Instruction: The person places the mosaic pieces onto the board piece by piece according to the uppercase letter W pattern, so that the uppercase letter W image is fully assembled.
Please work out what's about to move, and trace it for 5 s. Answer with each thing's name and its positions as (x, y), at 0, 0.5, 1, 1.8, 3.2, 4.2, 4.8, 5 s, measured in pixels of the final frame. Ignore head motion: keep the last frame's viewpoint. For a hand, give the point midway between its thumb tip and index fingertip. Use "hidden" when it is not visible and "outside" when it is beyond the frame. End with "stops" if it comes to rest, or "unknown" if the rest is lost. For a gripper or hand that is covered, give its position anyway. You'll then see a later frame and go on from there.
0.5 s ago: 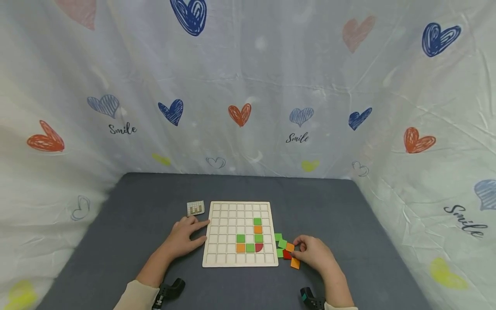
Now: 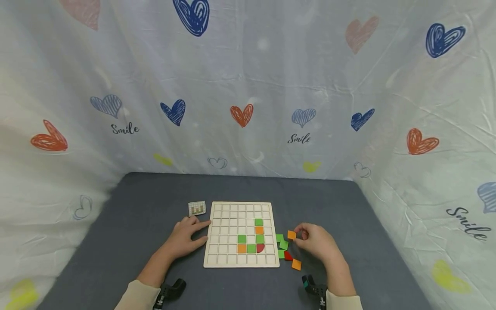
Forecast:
orange square tile: (291, 235) (279, 222) (262, 219) (242, 230) stops
green square tile: (284, 245) (284, 245) (284, 245) (284, 245) (284, 245) (284, 241) (287, 233) (285, 226)
right hand: (292, 239) (279, 226) (263, 222) (242, 231) (270, 228) (283, 242) (286, 236) (285, 230)

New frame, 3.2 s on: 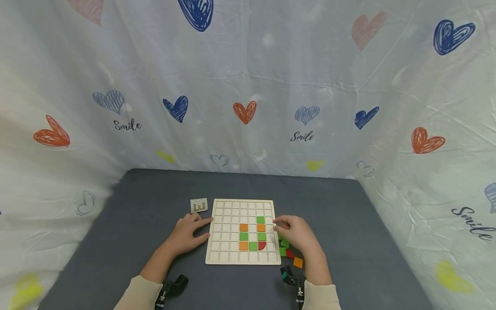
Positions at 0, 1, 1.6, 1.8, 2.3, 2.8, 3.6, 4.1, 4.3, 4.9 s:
green square tile: (285, 243) (286, 239) (289, 231) (287, 224) (268, 220) (243, 229) (234, 246) stops
right hand: (272, 226) (285, 240) (288, 234) (287, 228) (268, 223) (242, 231) (234, 247) (235, 247) (234, 248) (230, 247)

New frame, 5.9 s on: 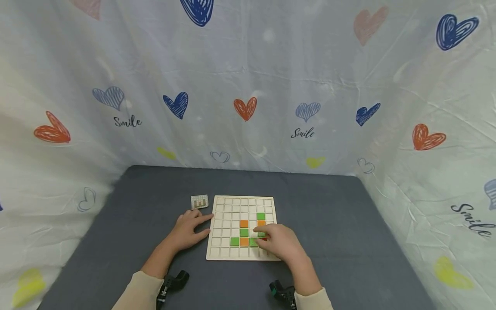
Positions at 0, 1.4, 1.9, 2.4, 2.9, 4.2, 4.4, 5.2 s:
red quarter-circle tile: hidden (292, 245) (289, 235) (265, 229) (239, 230) (225, 240) stops
right hand: (252, 237) (290, 248) (286, 240) (264, 233) (237, 232) (223, 243) (223, 243) (265, 217)

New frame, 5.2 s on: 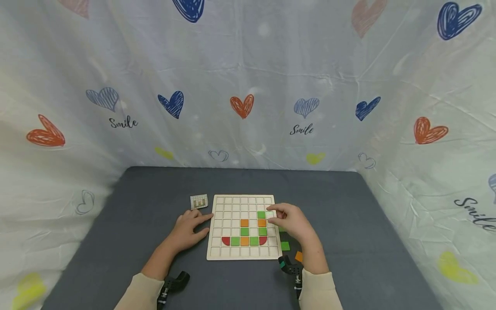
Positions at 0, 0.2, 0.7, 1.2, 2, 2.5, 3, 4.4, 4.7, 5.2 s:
green square tile: (282, 230) (282, 230) (282, 227) (281, 215) (249, 216) (230, 223) (226, 230) stops
right hand: (265, 215) (278, 219) (281, 228) (280, 218) (248, 218) (229, 225) (224, 233) (221, 231) (218, 231) (226, 230)

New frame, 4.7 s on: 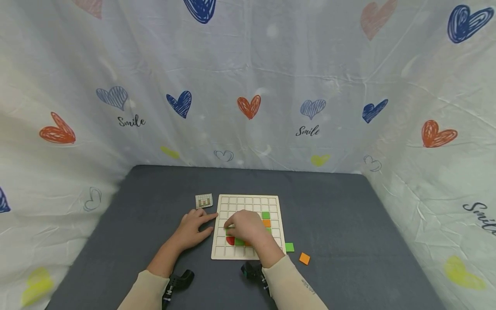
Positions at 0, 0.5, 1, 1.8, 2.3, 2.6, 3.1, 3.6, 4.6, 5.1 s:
orange square tile: (305, 258) (305, 258) (305, 258) (304, 257) (304, 256) (306, 248) (290, 225) (269, 214) (232, 223) (232, 223)
right hand: (222, 231) (230, 230) (269, 232) (303, 259) (304, 259) (306, 253) (290, 228) (269, 216) (231, 225) (229, 224)

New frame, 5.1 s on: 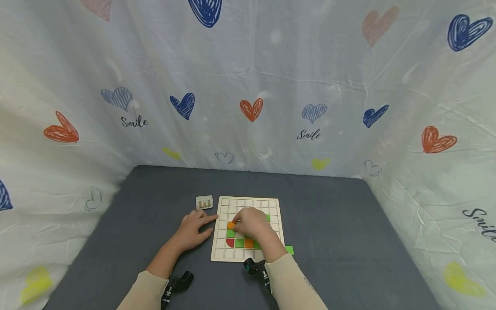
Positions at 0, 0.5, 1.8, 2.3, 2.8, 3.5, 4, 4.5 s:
green square tile: (290, 250) (290, 250) (290, 250) (289, 250) (290, 243) (275, 221) (254, 216) (234, 217)
right hand: (229, 226) (230, 226) (282, 242) (289, 252) (290, 245) (274, 223) (255, 216) (234, 217)

